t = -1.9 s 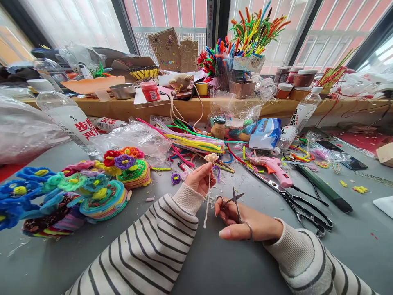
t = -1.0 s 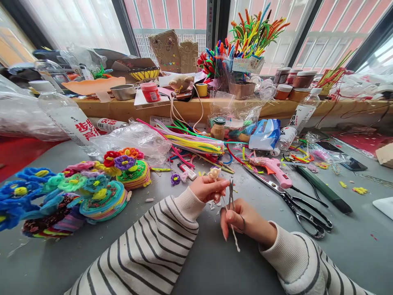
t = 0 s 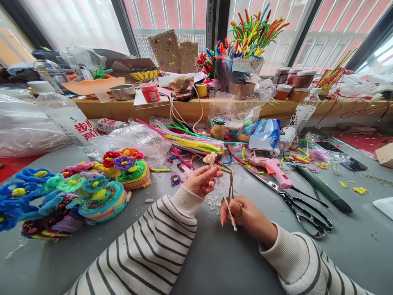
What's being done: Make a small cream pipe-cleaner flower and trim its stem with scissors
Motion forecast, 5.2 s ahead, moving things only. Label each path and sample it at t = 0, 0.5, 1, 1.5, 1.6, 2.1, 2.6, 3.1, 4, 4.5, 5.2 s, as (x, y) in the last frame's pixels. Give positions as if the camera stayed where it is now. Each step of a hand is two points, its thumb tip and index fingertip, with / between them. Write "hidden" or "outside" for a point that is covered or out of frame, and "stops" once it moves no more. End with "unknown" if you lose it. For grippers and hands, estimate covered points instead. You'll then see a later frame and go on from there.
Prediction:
cream pipe-cleaner flower: (211, 160) (209, 158) (207, 160) (203, 156) (202, 156) (202, 156) (206, 157) (205, 156) (202, 154) (203, 157) (199, 156)
small metal scissors: (231, 196) (221, 209) (221, 212) (221, 211) (221, 210) (221, 210) (220, 212) (220, 210) (225, 205) (222, 212) (221, 209)
left hand: (217, 169)/(217, 169) (215, 168)/(215, 169) (215, 165)/(213, 169) (210, 161)/(210, 164) (207, 159)/(209, 163) (207, 158)/(209, 163) (209, 164)/(212, 165) (208, 162)/(211, 164) (208, 158)/(209, 166) (215, 165)/(209, 172) (214, 163)/(208, 169)
right hand: (230, 203)/(222, 228) (224, 228)/(222, 241) (224, 231)/(225, 247) (217, 224)/(229, 243) (217, 222)/(229, 243) (231, 230)/(222, 252) (225, 232)/(228, 254) (217, 227)/(231, 248) (234, 219)/(224, 243) (223, 227)/(224, 248) (219, 225)/(231, 245)

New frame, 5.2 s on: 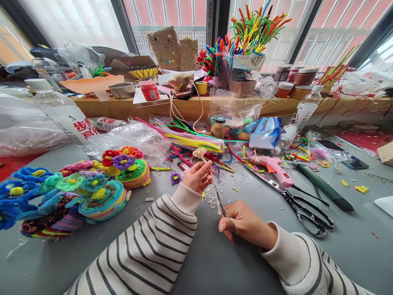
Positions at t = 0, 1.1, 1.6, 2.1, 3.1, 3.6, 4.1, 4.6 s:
cream pipe-cleaner flower: (200, 154) (202, 154) (207, 159) (203, 158) (201, 158) (199, 158) (198, 156) (211, 155)
small metal scissors: (222, 208) (224, 203) (221, 207) (221, 208) (221, 208) (220, 207) (222, 203) (240, 189)
left hand: (214, 161)/(208, 168) (213, 163)/(207, 172) (220, 169)/(212, 176) (218, 167)/(211, 174) (216, 167)/(209, 173) (213, 165)/(207, 173) (211, 163)/(205, 169) (216, 166)/(214, 170)
right hand: (219, 224)/(232, 243) (230, 220)/(224, 244) (224, 224)/(226, 246) (224, 224)/(230, 249) (224, 222)/(228, 248) (217, 221)/(231, 246) (219, 215)/(234, 244) (228, 197)/(217, 210)

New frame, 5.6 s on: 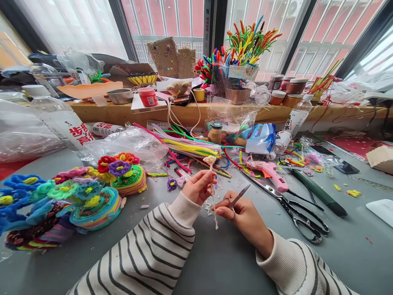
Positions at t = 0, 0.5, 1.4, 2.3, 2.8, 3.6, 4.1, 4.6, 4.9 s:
cream pipe-cleaner flower: (210, 161) (212, 157) (221, 159) (231, 169) (225, 165) (232, 170) (226, 168) (231, 172) (231, 173)
left hand: (214, 174)/(215, 175) (220, 181)/(223, 178) (225, 187)/(218, 192) (231, 194)/(221, 202) (230, 191)/(223, 200) (231, 196)/(222, 203) (229, 196)/(221, 202) (231, 198)/(221, 205) (229, 199)/(219, 205)
right hand: (216, 209)/(213, 211) (220, 201)/(221, 209) (235, 207)/(214, 218) (233, 210)/(222, 234) (227, 209)/(228, 237) (235, 211)/(221, 237) (229, 214)/(224, 241) (237, 208)/(224, 241) (237, 211)/(224, 242)

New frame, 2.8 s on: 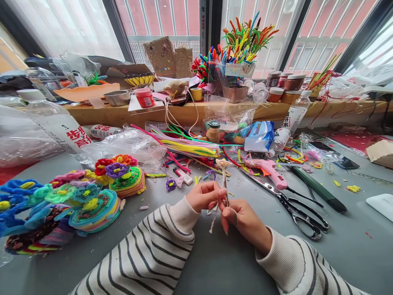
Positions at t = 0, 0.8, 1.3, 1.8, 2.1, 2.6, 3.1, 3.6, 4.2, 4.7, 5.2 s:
cream pipe-cleaner flower: (222, 165) (229, 169) (224, 167) (228, 171) (229, 172) (225, 171) (221, 169) (222, 166) (225, 169) stops
left hand: (228, 191)/(221, 199) (228, 195)/(220, 203) (227, 195)/(219, 201) (228, 198)/(219, 205) (227, 198)/(217, 205) (229, 198)/(217, 204) (227, 196)/(216, 202) (223, 193)/(213, 200) (225, 194)/(212, 200) (227, 200)/(214, 205) (227, 198)/(214, 204)
right hand: (224, 209)/(227, 236) (232, 210)/(219, 236) (226, 213)/(223, 240) (235, 207)/(223, 240) (234, 210)/(223, 241) (229, 212)/(225, 244) (222, 212)/(225, 243) (225, 213)/(227, 244) (228, 215)/(223, 241) (227, 212)/(227, 240) (220, 214)/(228, 243)

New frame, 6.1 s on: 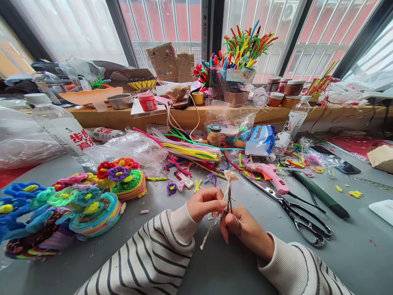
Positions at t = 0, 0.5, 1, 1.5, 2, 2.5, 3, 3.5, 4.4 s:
cream pipe-cleaner flower: (230, 176) (228, 174) (223, 172) (231, 178) (229, 173) (228, 173) (233, 179) stops
left hand: (230, 204)/(218, 210) (230, 200)/(219, 209) (226, 195)/(223, 209) (230, 200)/(223, 214) (228, 198)/(223, 213) (227, 198)/(224, 213) (230, 202)/(223, 217) (229, 196)/(221, 210) (230, 196)/(224, 209)
right hand: (227, 216)/(228, 246) (221, 213)/(233, 247) (233, 218)/(224, 248) (227, 223)/(222, 248) (219, 221)/(231, 249) (227, 223)/(225, 254) (228, 218)/(224, 247) (222, 221)/(228, 244) (223, 219)/(229, 245)

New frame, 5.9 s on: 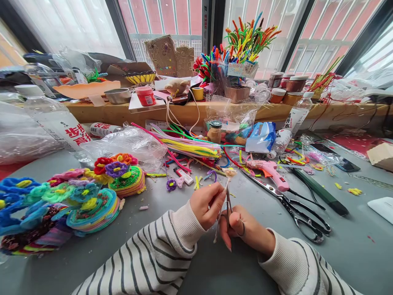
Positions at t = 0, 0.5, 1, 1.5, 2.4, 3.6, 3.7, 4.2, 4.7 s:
right hand: (233, 215)/(232, 253) (233, 214)/(231, 249) (231, 214)/(226, 244) (222, 214)/(230, 242) (224, 216)/(228, 244) (224, 218)/(226, 245) (223, 217)/(228, 244) (222, 215)/(230, 246) (221, 213)/(229, 245)

